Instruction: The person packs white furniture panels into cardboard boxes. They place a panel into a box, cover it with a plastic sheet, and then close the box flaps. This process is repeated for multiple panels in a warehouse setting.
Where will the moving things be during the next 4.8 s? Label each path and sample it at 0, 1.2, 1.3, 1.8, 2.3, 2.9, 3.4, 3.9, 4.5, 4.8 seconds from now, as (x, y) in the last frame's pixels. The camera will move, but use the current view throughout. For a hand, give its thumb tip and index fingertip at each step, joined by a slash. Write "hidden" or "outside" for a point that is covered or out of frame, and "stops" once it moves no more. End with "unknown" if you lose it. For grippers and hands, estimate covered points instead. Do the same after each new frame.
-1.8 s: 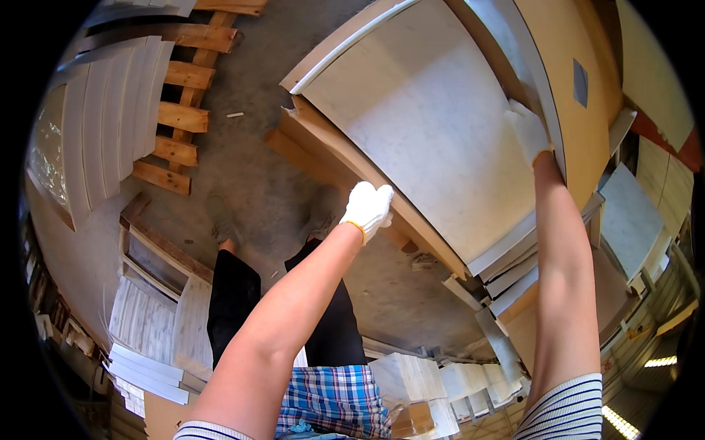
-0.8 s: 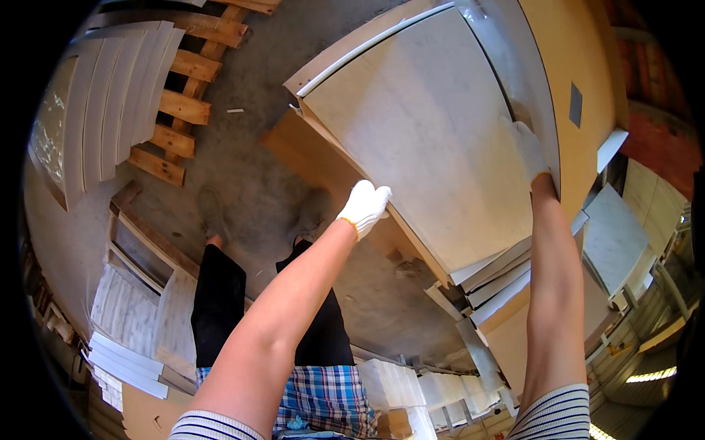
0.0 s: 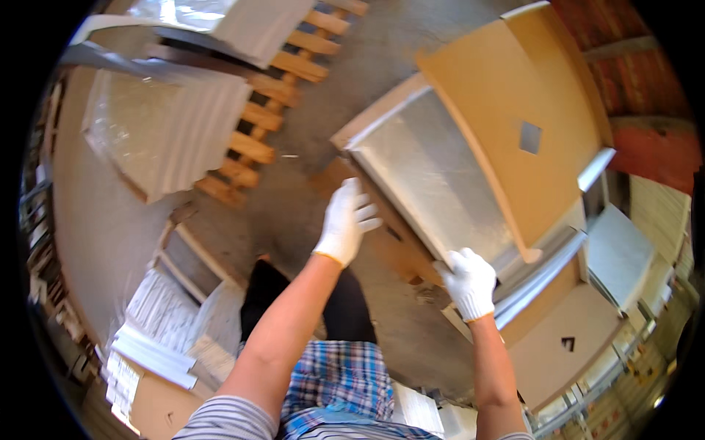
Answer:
white marble-look panel: (399, 211) (422, 253) (422, 253) (424, 244) (456, 259) (176, 211) (126, 133) (127, 103) stops
left hand: (359, 184)/(359, 184) (333, 146)/(358, 154) (314, 138)/(358, 153) (337, 124)/(359, 146) (325, 95)/(338, 141) (105, 144)/(117, 157) (109, 92)/(112, 96) (118, 73)/(117, 76) (116, 78)/(114, 80) (121, 99)/(114, 96)
right hand: (440, 266)/(452, 265) (475, 345)/(486, 326) (480, 346)/(492, 332) (479, 316)/(478, 309) (503, 362)/(503, 356) (429, 270)/(423, 252) (217, 162)/(241, 167) (190, 121)/(210, 126) (189, 118)/(206, 130) (195, 120)/(206, 131)

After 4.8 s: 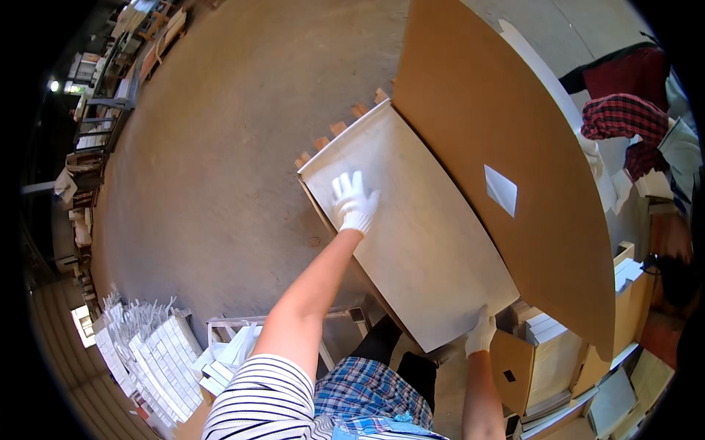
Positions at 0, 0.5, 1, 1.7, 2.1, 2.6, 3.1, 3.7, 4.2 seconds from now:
white marble-look panel: (410, 225) (418, 246) (429, 266) stops
clear plastic sheet: (566, 380) (566, 380) (566, 380) (566, 380) (566, 380) (561, 360) (566, 360) (560, 351) (590, 323)
left hand: (377, 193)/(359, 174) (365, 221)/(340, 205) (432, 315)/(422, 289) (454, 383)/(446, 369) (462, 384)/(453, 380) (450, 394)/(440, 390) (457, 389)/(448, 385) (474, 378)/(465, 374) (528, 361)/(524, 354)
right hand: (487, 306)/(480, 307) (472, 347)/(464, 349) (456, 405)/(450, 403) (527, 363)/(526, 363) (525, 337)/(540, 325) (527, 345)/(527, 345) (523, 341)/(537, 333) (537, 338)/(538, 339) (595, 321)/(592, 318)

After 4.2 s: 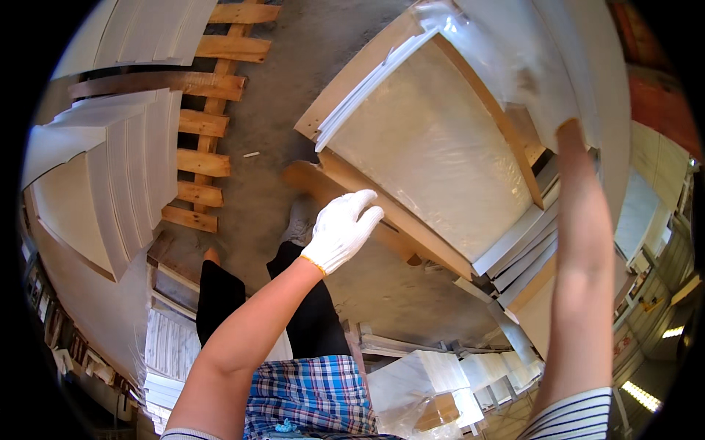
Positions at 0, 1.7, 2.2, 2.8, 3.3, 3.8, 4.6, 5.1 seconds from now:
clear plastic sheet: (435, 154) (416, 154) (418, 151) (410, 154) (236, 378) hidden (42, 185) hidden
clear plastic sheet: (501, 60) (436, 20) (436, 20) (436, 20) (436, 20) hidden hidden hidden
left hand: (378, 212)/(368, 197) (361, 250)/(356, 239) (366, 248)/(361, 237) (413, 202)/(383, 181) (199, 317)/(219, 313) unknown
right hand: (521, 64)/(513, 63) (455, 67)/(460, 56) (455, 61)/(463, 64) (426, 173)/(426, 165) (290, 342)/(288, 321) (164, 380)/(158, 362) (73, 237)/(70, 220) (58, 230)/(58, 210)

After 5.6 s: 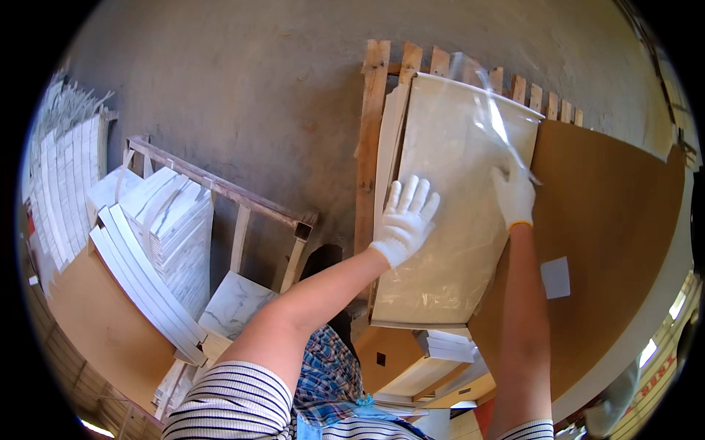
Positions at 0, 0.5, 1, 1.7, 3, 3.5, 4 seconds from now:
clear plastic sheet: (463, 192) (447, 184) (448, 184) (448, 215) (457, 248) (442, 258) (442, 258)
left hand: (430, 223)/(435, 195) (415, 262)/(406, 231) (392, 269)/(390, 270) (374, 277)/(360, 266) (371, 304)/(365, 300) (372, 306)/(369, 294) (378, 363)/(374, 359)
right hand: (497, 170)/(505, 149) (494, 159)/(498, 146) (432, 157)/(444, 158) (466, 268)/(478, 270) (462, 299)/(457, 299) (444, 325)/(442, 323) (401, 386)/(401, 384)

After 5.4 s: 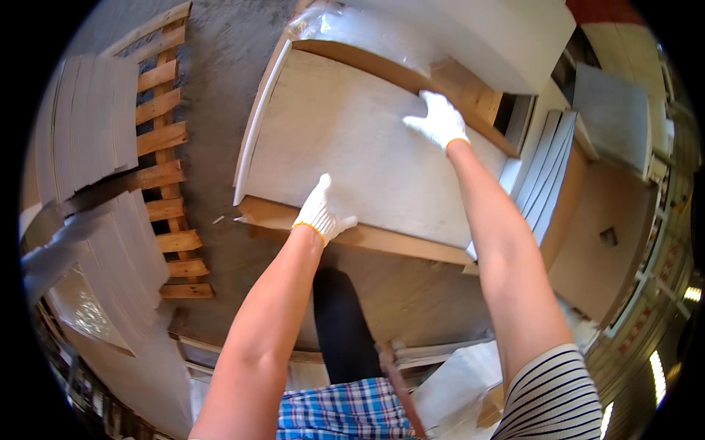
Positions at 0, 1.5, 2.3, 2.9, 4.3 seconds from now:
white marble-look panel: (369, 148) (358, 162) (360, 179) (353, 199) (402, 330)
left hand: (329, 173)/(331, 187) (342, 187)/(338, 203) (278, 65)/(273, 57) (222, 111)/(229, 112) (357, 269)/(357, 262)
right hand: (408, 122)/(424, 95) (421, 121)/(438, 104) (424, 148)/(436, 134) (432, 197)/(452, 187) (428, 293)/(432, 279)

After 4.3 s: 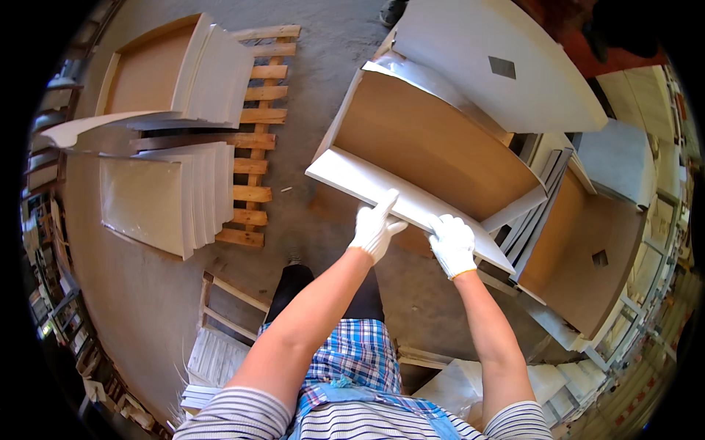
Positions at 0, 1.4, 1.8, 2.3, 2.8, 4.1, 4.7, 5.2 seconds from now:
white marble-look panel: (410, 209) (243, 264) (161, 243) (136, 196) (141, 189) (165, 195) (165, 195) hidden
white cardboard box with diamond-cutout lid: (141, 196) (141, 196) (141, 196) (141, 196) (141, 196) (141, 196) (134, 204) (157, 197)
left hand: (390, 198)/(390, 202) (191, 297)/(199, 294) (112, 270)/(117, 267) (100, 220)/(102, 219) (106, 205)/(109, 203) (136, 249)/(140, 252) (134, 267)/(145, 267) (142, 238)/(149, 237)
right hand: (431, 235)/(434, 225) (353, 287)/(375, 296) (252, 275)/(280, 280) (185, 216)/(199, 231) (175, 209)/(189, 224) (71, 158)/(60, 141) (124, 230)/(123, 226) (159, 261)/(160, 246)

